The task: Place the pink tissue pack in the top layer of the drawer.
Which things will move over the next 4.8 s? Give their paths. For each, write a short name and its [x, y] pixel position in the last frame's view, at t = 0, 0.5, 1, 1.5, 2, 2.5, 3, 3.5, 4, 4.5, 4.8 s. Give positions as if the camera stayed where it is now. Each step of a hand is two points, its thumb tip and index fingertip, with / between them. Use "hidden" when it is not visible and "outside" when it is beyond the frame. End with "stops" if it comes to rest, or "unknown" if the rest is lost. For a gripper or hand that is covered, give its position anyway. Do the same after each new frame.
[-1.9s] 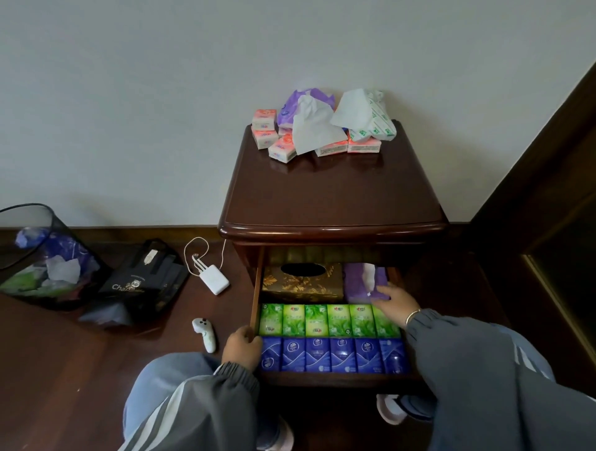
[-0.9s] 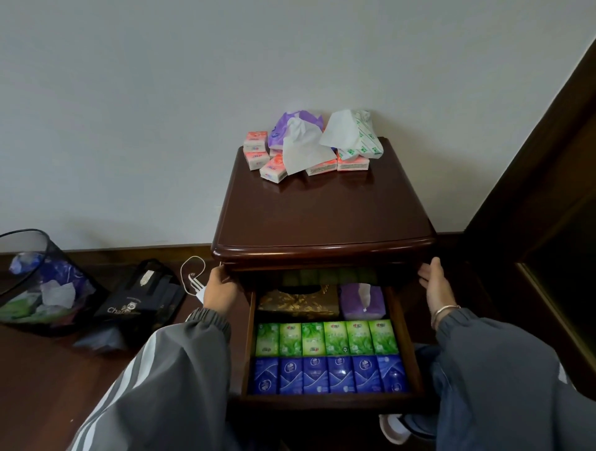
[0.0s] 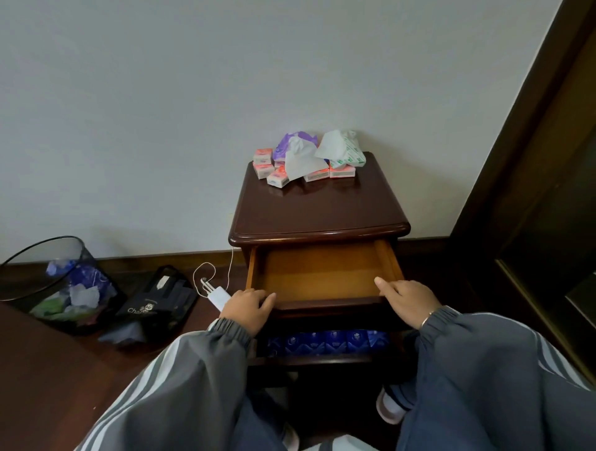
upper wooden drawer: [322, 282] [324, 298] stops
pair of pink pocket tissue packs: [264, 163] [264, 163] [264, 163] [269, 156] [258, 174] [247, 184] [241, 184] [242, 185] [248, 189] [265, 248] [286, 294]
pink pocket tissue pack: [277, 177] [277, 177] [277, 177] [277, 177] [277, 177] [279, 181] [280, 185] [282, 191] [286, 199] [319, 229] [340, 272]
left hand: [274, 291]/[268, 303] [266, 289]/[259, 318] [261, 191]/[252, 179] [266, 148]/[263, 144] [266, 176]/[262, 176] [254, 186]/[250, 183] [249, 186]/[244, 183] [254, 188]/[244, 184] [255, 198]/[254, 187] [270, 260]/[268, 238] [300, 297]/[292, 286]
right hand: [377, 277]/[381, 302] [379, 263]/[382, 297] [352, 203]/[364, 190] [353, 205]/[364, 191] [353, 205]/[363, 194] [263, 177]/[263, 173] [267, 181]/[271, 174] [296, 207]/[284, 201] [276, 209]/[288, 190] [310, 239]/[316, 218] [330, 281]/[336, 261]

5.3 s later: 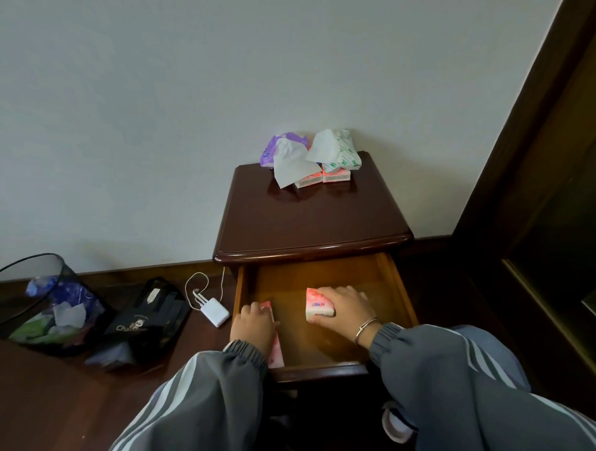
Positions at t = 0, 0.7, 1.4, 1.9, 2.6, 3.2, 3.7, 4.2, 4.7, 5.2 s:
purple soft tissue pack: [284, 151] [284, 151] [284, 151] [284, 151] [284, 151] [284, 151] [284, 151] [277, 150] [252, 199] [252, 194]
blue and pink wet wipes pack: hidden hidden hidden hidden hidden hidden hidden [290, 128] [290, 128] [294, 142]
pair of pink pocket tissue packs: [272, 335] [261, 332] [260, 326] stops
pink pocket tissue pack: [319, 304] [320, 310] [300, 322] [288, 352] [288, 352] [288, 352] [288, 352] hidden hidden hidden
pink pocket tissue pack: hidden hidden hidden [323, 356] [286, 308] stops
left hand: [278, 318]/[265, 308] [265, 356]/[272, 311] [254, 317]/[239, 287] [251, 312]/[238, 286] [247, 310]/[237, 286] [228, 281]/[228, 276] [257, 173]/[249, 175] [261, 161]/[262, 159] [226, 193]/[219, 198] [289, 165]/[278, 170]
right hand: [308, 316]/[315, 289] [308, 320]/[313, 292] [294, 344]/[292, 310] [293, 348]/[309, 350] [281, 292]/[288, 278] [321, 255]/[314, 239] [344, 210]/[354, 196] [345, 211]/[355, 196] [363, 149]/[375, 151] [351, 165]/[353, 165]

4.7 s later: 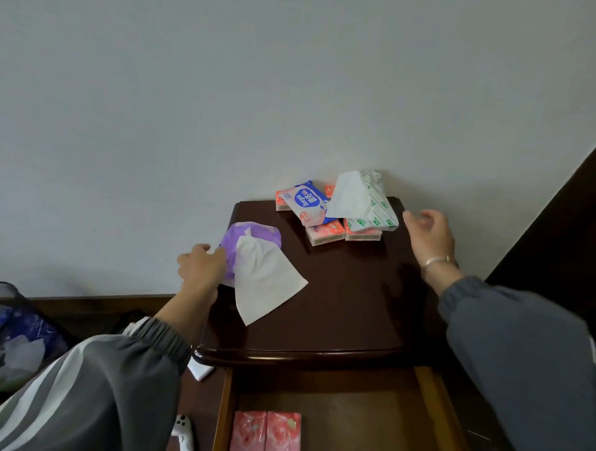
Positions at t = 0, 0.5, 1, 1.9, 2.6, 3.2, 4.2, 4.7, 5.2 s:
white and green tissue pack: [364, 200] [366, 207] [418, 276] [400, 303] stops
blue and pink wet wipes pack: [308, 203] [315, 196] [312, 226] [324, 299] stops
pink pocket tissue pack: [283, 199] [283, 199] [283, 199] [295, 198] [325, 220] [325, 228] outside [239, 421] [255, 423]
pink pocket tissue pack: hidden hidden [357, 197] [348, 201] [372, 212] [357, 239] outside outside outside
pink pocket tissue pack: [363, 233] [363, 233] [363, 233] [363, 233] [363, 233] [355, 223] hidden hidden hidden
left hand: [218, 252]/[209, 253] [303, 212]/[287, 214] [289, 227]/[293, 226] [302, 206]/[289, 182] [336, 231]/[321, 210] [327, 246]/[308, 222] outside [237, 422]/[217, 398] [256, 415]/[247, 382]
right hand: [406, 212]/[418, 212] [381, 220]/[383, 219] [441, 282]/[446, 279] [342, 211]/[349, 186] [369, 220]/[376, 215] [354, 246]/[366, 225] outside outside outside

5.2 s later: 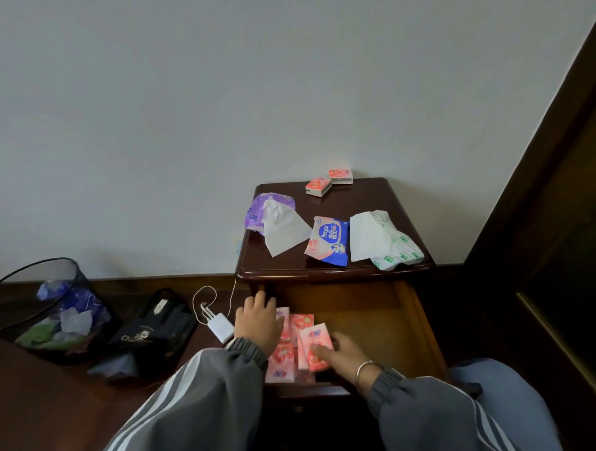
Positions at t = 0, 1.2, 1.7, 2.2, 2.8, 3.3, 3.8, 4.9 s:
pink pocket tissue pack: [317, 347] [302, 316] [301, 316] [300, 320] stops
pink pocket tissue pack: [319, 187] [319, 187] [319, 187] [319, 187] [319, 187] [319, 187] [323, 183] [325, 312]
pink pocket tissue pack: [341, 176] [341, 176] [341, 176] [341, 176] [341, 176] [341, 176] [342, 175] [387, 312]
left hand: [284, 312]/[275, 296] [282, 369]/[280, 327] [282, 366]/[278, 322] [279, 352]/[277, 322] [279, 349]/[271, 314] [278, 255]/[278, 240] [322, 179]/[316, 177] [328, 311]/[324, 289]
right hand: [310, 347]/[316, 345] [300, 315]/[310, 320] [293, 324]/[289, 328] [299, 306]/[304, 297] [302, 312]/[293, 324] [371, 225]/[361, 230] [355, 163]/[351, 166] [381, 300]/[374, 293]

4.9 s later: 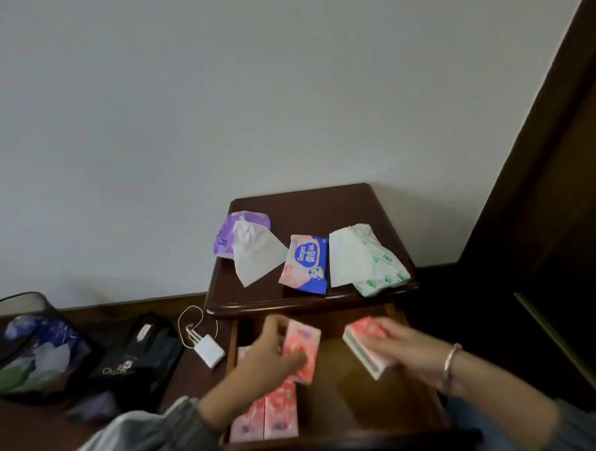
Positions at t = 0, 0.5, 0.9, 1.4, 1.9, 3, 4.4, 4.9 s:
purple soft tissue pack: [242, 236] [242, 236] [242, 236] [242, 236] [242, 236] [222, 231] [360, 393] [360, 393]
white and green tissue pack: [367, 259] [367, 259] [367, 259] [367, 259] [367, 259] [385, 247] [403, 374] [322, 338]
pink pocket tissue pack: [301, 351] [314, 403] [314, 403] [314, 403] hidden hidden hidden hidden
pink pocket tissue pack: [370, 346] [354, 392] [346, 378] [341, 362] [308, 406] stops
left hand: [302, 355]/[296, 329] [292, 375]/[283, 342] [258, 387]/[252, 356] [259, 387]/[252, 355] [256, 386]/[251, 354] [201, 239]/[202, 241] [323, 368]/[329, 354] [273, 383]/[270, 352]
right hand: [358, 341]/[354, 328] [363, 395]/[359, 376] [355, 383]/[354, 357] [348, 368]/[352, 345] [309, 401]/[327, 389] [403, 251]/[407, 252] [426, 374]/[431, 367] [337, 330]/[341, 323]

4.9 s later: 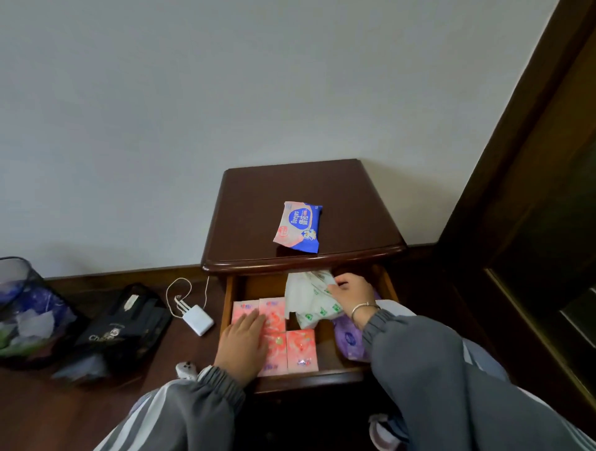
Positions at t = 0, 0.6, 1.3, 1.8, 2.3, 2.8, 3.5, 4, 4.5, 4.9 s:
purple soft tissue pack: [352, 337] [352, 337] [352, 337] [352, 337] [364, 323] [360, 329] stops
blue and pink wet wipes pack: [299, 226] [299, 226] [295, 218] [376, 237] [417, 293] [354, 281] stops
left hand: [267, 333]/[265, 307] [269, 334]/[266, 306] [270, 334]/[266, 308] [283, 328]/[283, 302] [369, 345]/[368, 342] [318, 334]/[317, 313] [318, 333]/[317, 311] [282, 393]/[282, 339] [280, 392]/[274, 333] [268, 389]/[252, 307]
right hand: [328, 287]/[331, 283] [316, 318]/[311, 310] [296, 240]/[298, 217] [404, 249]/[391, 232] [446, 314]/[430, 286] [374, 293]/[359, 272] [358, 289]/[356, 273] [387, 348]/[384, 326] [382, 343]/[373, 308] [393, 386]/[386, 290]

